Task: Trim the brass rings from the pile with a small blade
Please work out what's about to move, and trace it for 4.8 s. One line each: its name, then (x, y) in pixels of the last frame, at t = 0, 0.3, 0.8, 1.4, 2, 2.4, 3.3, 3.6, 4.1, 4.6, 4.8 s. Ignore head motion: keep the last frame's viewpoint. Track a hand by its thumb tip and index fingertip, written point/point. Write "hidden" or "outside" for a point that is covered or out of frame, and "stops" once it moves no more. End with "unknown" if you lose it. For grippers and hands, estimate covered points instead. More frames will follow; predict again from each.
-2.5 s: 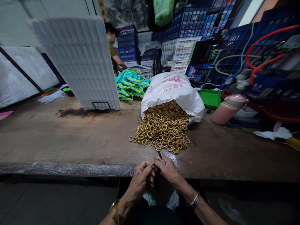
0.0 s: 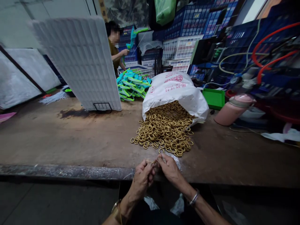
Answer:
small blade with white-wrapped handle: (163, 157) (157, 164) (155, 166) (159, 152) (162, 156) (164, 159) (161, 157) (157, 165) (157, 155) (145, 146) (147, 145)
brass ring: (154, 163) (151, 164) (151, 166) (146, 180) (146, 178) hidden hidden hidden hidden hidden hidden
brass ring: (161, 151) (161, 151) (161, 151) hidden hidden hidden (153, 165) (151, 165) (153, 168) (139, 181) (140, 178)
left hand: (152, 162)/(152, 169) (152, 161)/(152, 167) (151, 163)/(151, 172) (149, 165)/(152, 166) (149, 162)/(149, 168) (152, 162)/(152, 163) (152, 164)/(154, 172) (152, 163)/(151, 169) (151, 167)/(152, 174) (144, 168)/(146, 165) (142, 165)/(144, 168)
right hand: (158, 158)/(158, 164) (162, 170)/(155, 168) (162, 170)/(157, 165) (163, 153)/(162, 150) (165, 159)/(164, 156) (164, 162)/(165, 161) (155, 158)/(156, 165) (161, 169)/(156, 167) (163, 159)/(158, 155) (150, 147)/(148, 144) (152, 149)/(149, 145)

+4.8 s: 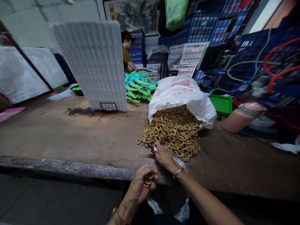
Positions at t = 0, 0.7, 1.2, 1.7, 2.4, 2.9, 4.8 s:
small blade with white-wrapped handle: (153, 148) (164, 165) (163, 162) (160, 166) (153, 152) (152, 152) (165, 158)
brass ring: hidden (155, 164) (155, 165) (155, 166) (145, 177) (144, 176) hidden
brass ring: (152, 151) (153, 151) (153, 151) (153, 151) hidden hidden (157, 166)
left hand: (151, 166)/(152, 170) (152, 162)/(152, 163) (155, 165)/(156, 173) (154, 164)/(154, 170) (146, 163)/(148, 169) (145, 163)/(146, 168) (156, 164)/(156, 170)
right hand: (159, 152)/(155, 147) (157, 164)/(159, 167) (156, 163)/(158, 166) (160, 166)/(158, 168) (157, 154)/(156, 152) (156, 154)/(155, 152) (159, 160)/(160, 168)

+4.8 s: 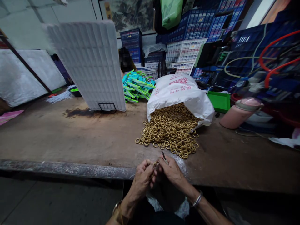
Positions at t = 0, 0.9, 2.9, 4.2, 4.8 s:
small blade with white-wrapped handle: (164, 156) (162, 161) (187, 155) (171, 159) (164, 169)
brass ring: hidden hidden (182, 157) (162, 165) (160, 165)
left hand: (155, 163)/(155, 168) (153, 166)/(152, 170) (170, 194)/(171, 197) (164, 166)/(164, 172) (162, 166)/(160, 172)
right hand: (158, 158)/(159, 166) (168, 166)/(162, 163) (186, 155)/(184, 155) (164, 160)/(165, 166) (171, 175)/(162, 171)

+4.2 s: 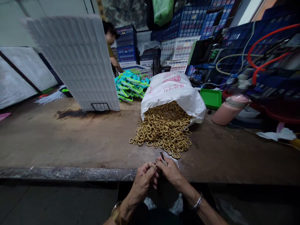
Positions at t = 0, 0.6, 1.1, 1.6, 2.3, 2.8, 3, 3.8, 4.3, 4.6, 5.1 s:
small blade with white-wrapped handle: (163, 158) (156, 168) (176, 156) (172, 157) (166, 154) (165, 153) (162, 156) (161, 153) (161, 153) (158, 157) (159, 155)
brass ring: (154, 164) (151, 165) (157, 171) hidden hidden hidden hidden hidden hidden hidden hidden
brass ring: hidden hidden hidden hidden (161, 161) (153, 155) (153, 156) (154, 161) (153, 162) (152, 160) (152, 162)
left hand: (155, 166)/(155, 172) (153, 166)/(152, 172) (156, 173)/(157, 179) (151, 168)/(155, 167) (147, 163)/(148, 165) (157, 158)/(156, 162) (154, 158)/(154, 164) (152, 164)/(152, 163) (152, 166)/(156, 165) (152, 163)/(152, 166) (152, 162)/(152, 169)
right hand: (156, 160)/(157, 165) (163, 174)/(155, 170) (179, 160)/(174, 156) (174, 159)/(173, 154) (163, 154)/(161, 157) (157, 154)/(159, 161) (155, 155)/(157, 162) (155, 154)/(158, 162) (155, 156)/(158, 162) (152, 157)/(155, 163) (153, 155)/(155, 163)

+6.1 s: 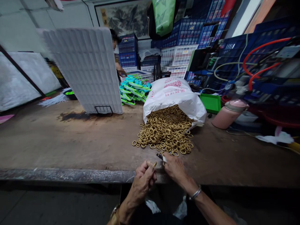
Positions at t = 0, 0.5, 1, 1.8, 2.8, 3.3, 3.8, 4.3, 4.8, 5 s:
small blade with white-wrapped handle: (162, 157) (169, 161) (166, 163) (167, 161) (163, 160) (161, 160) (160, 157) (159, 159) (161, 161) (160, 164)
brass ring: (155, 165) (137, 172) (140, 172) hidden hidden hidden hidden hidden hidden hidden
left hand: (153, 164)/(153, 172) (139, 159)/(140, 160) (141, 160)/(143, 165) (151, 163)/(152, 165) (154, 165)/(153, 168) (154, 164)/(153, 171) (153, 161)/(152, 170) (150, 162)/(150, 172) (145, 160)/(146, 165) (146, 161)/(146, 165)

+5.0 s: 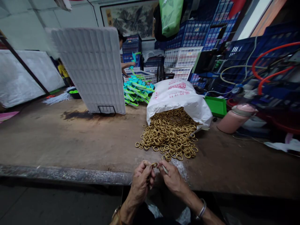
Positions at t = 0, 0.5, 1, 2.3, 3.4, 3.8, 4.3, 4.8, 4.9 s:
small blade with white-wrapped handle: (164, 168) (162, 170) (171, 161) (171, 156) (161, 164) (176, 156) (165, 157) (167, 157) (168, 158)
brass ring: hidden hidden (165, 158) (160, 157) (157, 160) (171, 193) hidden hidden hidden
left hand: (150, 164)/(150, 169) (155, 167)/(153, 173) (149, 165)/(149, 170) (158, 157)/(159, 161) (158, 158)/(156, 165) (170, 193)/(168, 198) (162, 195)/(162, 193) (178, 209)/(179, 214) (173, 196)/(176, 199)
right hand: (160, 168)/(158, 171) (164, 177)/(158, 173) (174, 165)/(169, 161) (162, 156)/(164, 162) (166, 170)/(160, 167) (178, 160)/(174, 158) (167, 160)/(165, 156) (168, 159)/(167, 158) (168, 160)/(168, 160)

